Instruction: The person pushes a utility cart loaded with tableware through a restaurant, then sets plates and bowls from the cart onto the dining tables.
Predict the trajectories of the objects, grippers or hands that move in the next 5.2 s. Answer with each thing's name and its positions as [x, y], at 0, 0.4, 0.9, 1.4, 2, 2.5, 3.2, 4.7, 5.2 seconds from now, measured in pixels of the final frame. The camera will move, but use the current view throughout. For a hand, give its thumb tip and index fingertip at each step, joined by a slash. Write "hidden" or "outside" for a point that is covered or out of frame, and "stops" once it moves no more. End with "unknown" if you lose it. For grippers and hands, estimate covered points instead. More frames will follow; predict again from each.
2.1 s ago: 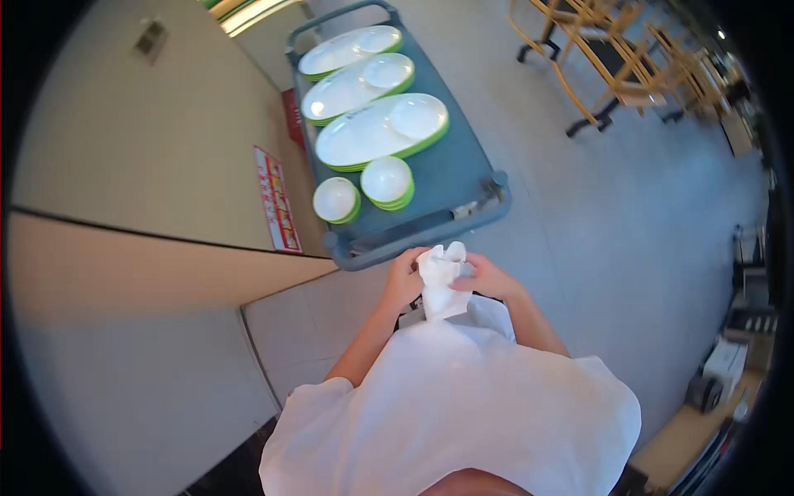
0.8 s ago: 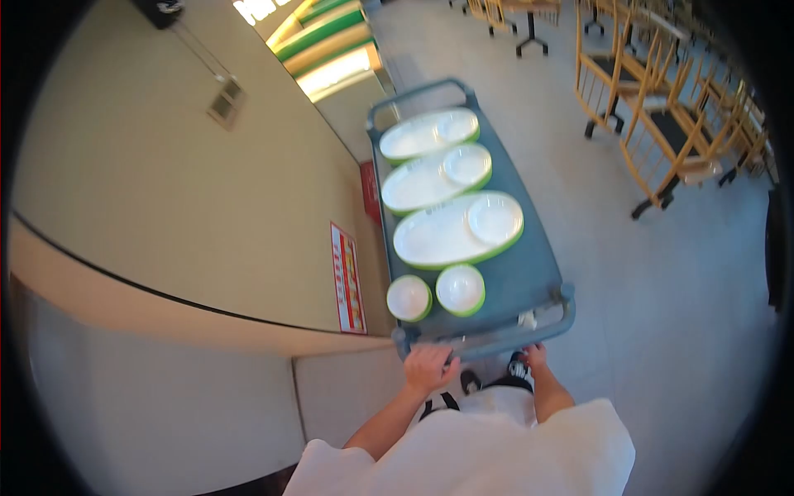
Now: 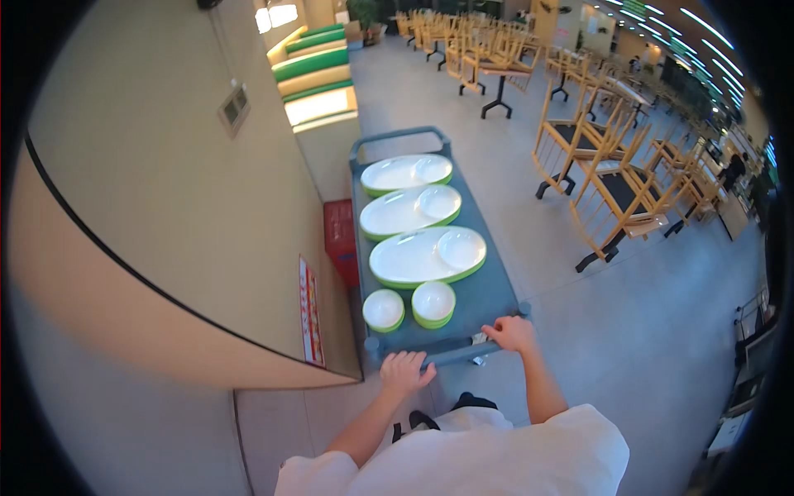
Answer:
gray utility cart: [465, 291] [460, 274] [469, 221] [472, 181] [464, 142] [450, 113] [429, 85] [413, 62] [412, 59]
crumpled white tissue: [479, 341] [476, 318] [497, 277] [496, 223] [481, 167] [464, 132] [442, 98] [421, 69] hidden
white and green oval plate: [427, 254] [429, 238] [439, 197] [444, 161] [438, 128] [429, 107] [411, 85] [403, 65] [404, 63]
left hand: [430, 364]/[423, 357] [431, 339]/[423, 334] [442, 276]/[436, 271] [445, 202]/[439, 209] [445, 148]/[440, 153] [434, 118]/[430, 121] [411, 88]/[407, 91] [399, 63]/[396, 66] [399, 62]/[397, 62]
right hand: [485, 331]/[498, 335] [487, 304]/[497, 309] [494, 244]/[501, 253] [491, 187]/[497, 194] [482, 139]/[486, 144] [466, 110]/[469, 114] [438, 81]/[441, 84] [440, 65]/[440, 69] [420, 97]/[423, 97]

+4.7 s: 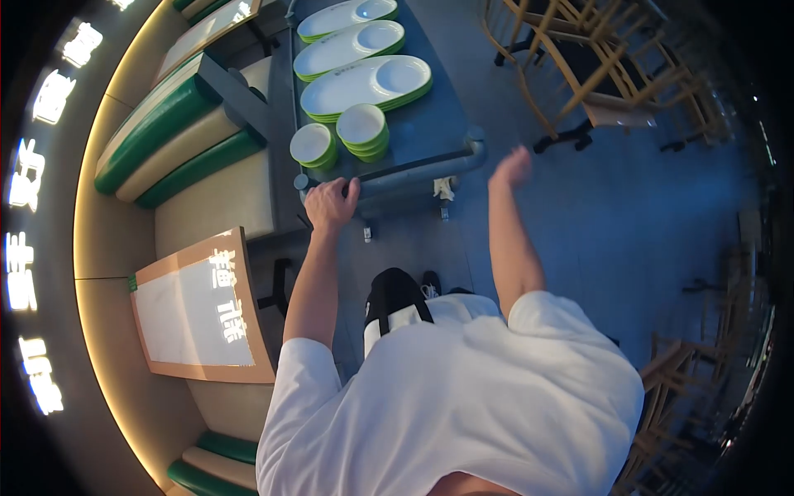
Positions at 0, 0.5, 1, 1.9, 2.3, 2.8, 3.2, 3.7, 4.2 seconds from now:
gray utility cart: [409, 126] [399, 61] [400, 9] outside outside outside outside outside outside
crumpled white tissue: [444, 188] hidden hidden [395, 2] outside outside outside outside outside
white and green oval plate: [366, 84] [366, 32] outside outside outside outside outside outside outside
left hand: [355, 181]/[344, 191] [351, 114]/[344, 119] [357, 38]/[351, 43] outside outside outside outside outside outside
right hand: [512, 152]/[505, 154] [419, 146]/[426, 139] [417, 94]/[421, 92] [396, 1]/[399, 2] outside outside outside outside outside

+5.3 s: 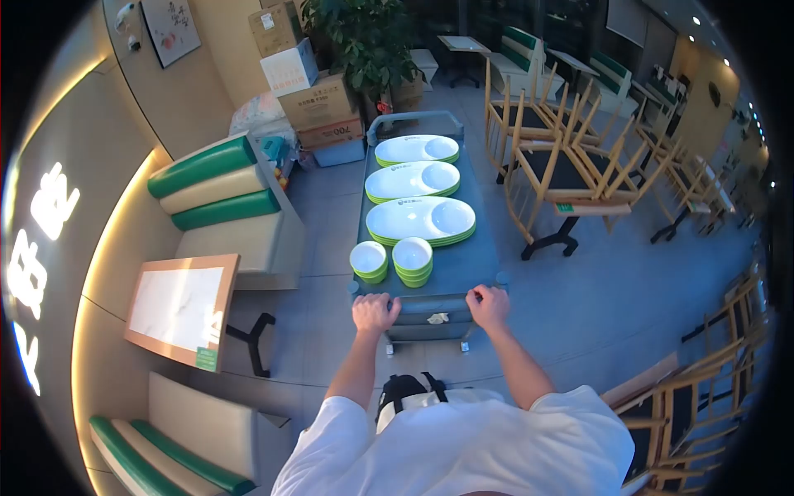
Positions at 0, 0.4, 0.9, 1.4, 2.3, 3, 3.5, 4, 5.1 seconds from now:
gray utility cart: [450, 257] [439, 193] [427, 150] [419, 124] [428, 94] [442, 78] [455, 70] [464, 66] [468, 58]
crumpled white tissue: [438, 319] [432, 270] [423, 229] [418, 195] [424, 157] [439, 130] [448, 120] [458, 111] hidden
white and green oval plate: [421, 217] [415, 171] [412, 139] [412, 119] [426, 95] [444, 83] [455, 75] [464, 71] [475, 66]
left hand: [396, 299]/[386, 306] [390, 224]/[382, 230] [384, 172]/[377, 177] [376, 139]/[372, 143] [391, 101]/[387, 101] [415, 81]/[412, 82] [430, 72]/[426, 73] [440, 67]/[437, 67] [450, 59]/[447, 60]
right hand: [471, 293]/[475, 295] [455, 218]/[458, 220] [437, 169]/[440, 170] [420, 141]/[422, 141] [421, 102]/[426, 110] [440, 85]/[444, 90] [452, 75]/[455, 80] [461, 68]/[463, 73] [463, 61]/[465, 65]

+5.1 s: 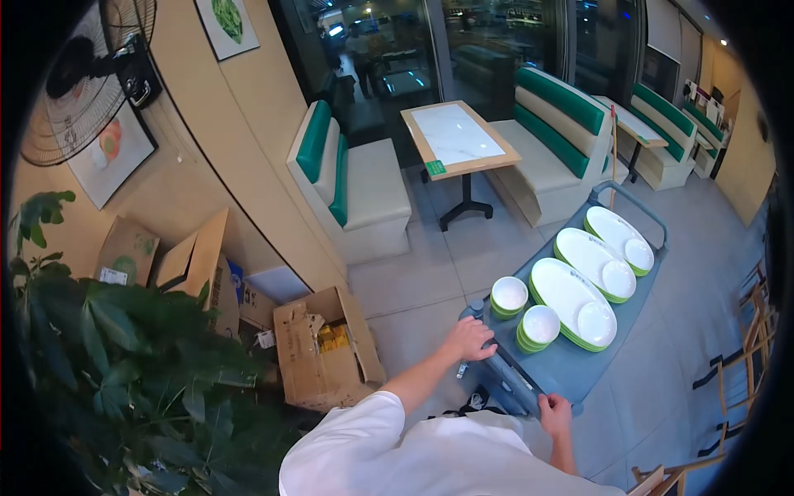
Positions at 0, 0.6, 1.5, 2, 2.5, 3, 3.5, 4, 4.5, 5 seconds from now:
gray utility cart: [566, 352] [566, 319] [576, 292] [557, 286] [538, 311] [540, 318] stops
white and green oval plate: [573, 301] [579, 258] [579, 222] [570, 226] [545, 237] [545, 237] [545, 237] [542, 237] [547, 164] [452, 126]
left hand: [492, 347]/[484, 339] [506, 272]/[501, 266] [510, 209]/[503, 208] [494, 217]/[490, 217] [482, 203]/[488, 194] [472, 207]/[475, 207] [470, 202]/[478, 199] [442, 183]/[445, 179] [454, 158]/[460, 160] [439, 128]/[440, 128]
right hand: [541, 395]/[544, 404] [549, 319]/[548, 332] [541, 263]/[543, 274] [529, 263]/[530, 273] [493, 272]/[494, 279] [490, 270]/[491, 278] [545, 244]/[558, 261] [562, 261]/[561, 273] [574, 177]/[581, 188] [452, 142]/[458, 146]

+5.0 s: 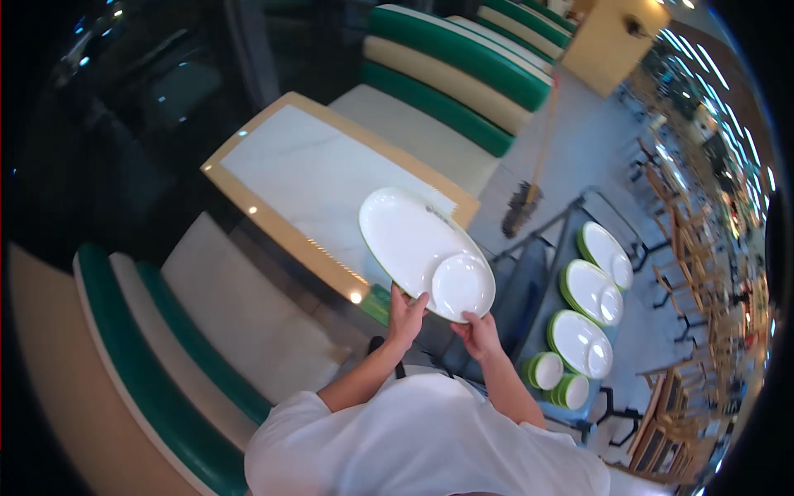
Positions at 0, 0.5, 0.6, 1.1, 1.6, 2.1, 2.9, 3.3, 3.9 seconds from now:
white and green oval plate: [426, 254] [364, 269] [362, 270] [357, 274] [341, 259] [294, 202] [267, 177] stops
left hand: [425, 294]/[405, 274] [356, 298]/[345, 282] [354, 298]/[343, 281] [347, 300]/[339, 289] [357, 305]/[364, 315] [310, 235]/[324, 242] [475, 333]/[478, 324] [549, 326]/[540, 305] [544, 328]/[551, 312]
right hand: [466, 312]/[466, 302] [406, 312]/[401, 316] [402, 312]/[398, 317] [393, 316]/[392, 320] [375, 303]/[377, 310] [429, 339]/[427, 345] [574, 354]/[572, 347] [612, 371]/[613, 374] [603, 364]/[604, 364]

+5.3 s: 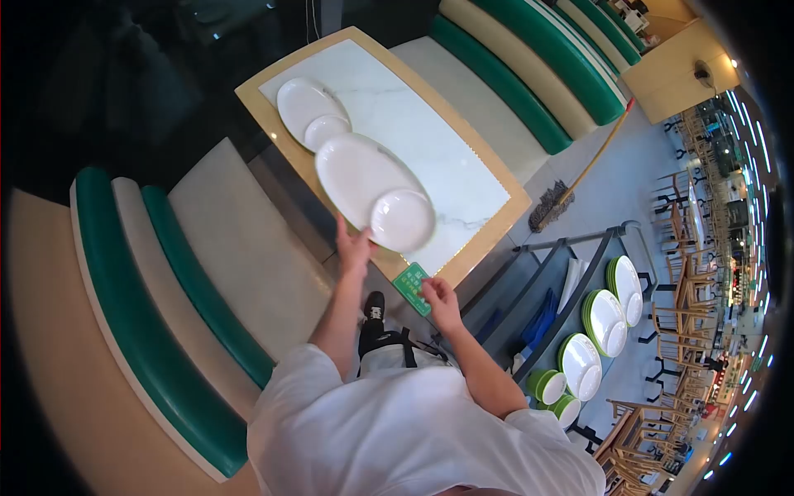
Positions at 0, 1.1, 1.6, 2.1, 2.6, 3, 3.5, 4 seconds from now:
white and green oval plate: [375, 192] [314, 115] stops
white and green oval plate: [582, 366] [582, 366] [582, 366] [582, 366] [579, 367] [584, 370] [614, 333] [408, 228]
left hand: [369, 227]/[338, 211] [298, 135]/[288, 128] [307, 148]/[291, 152] [533, 326]/[533, 317] [567, 348]/[565, 337] [573, 349]/[573, 341] [562, 295]/[564, 273] [356, 196]/[353, 189]
right hand: [426, 286]/[426, 283] [463, 353]/[464, 356] [466, 348]/[465, 350] [613, 393]/[617, 386] [590, 388]/[590, 389] [594, 393]/[592, 393] [647, 366]/[644, 367] [459, 261]/[461, 267]

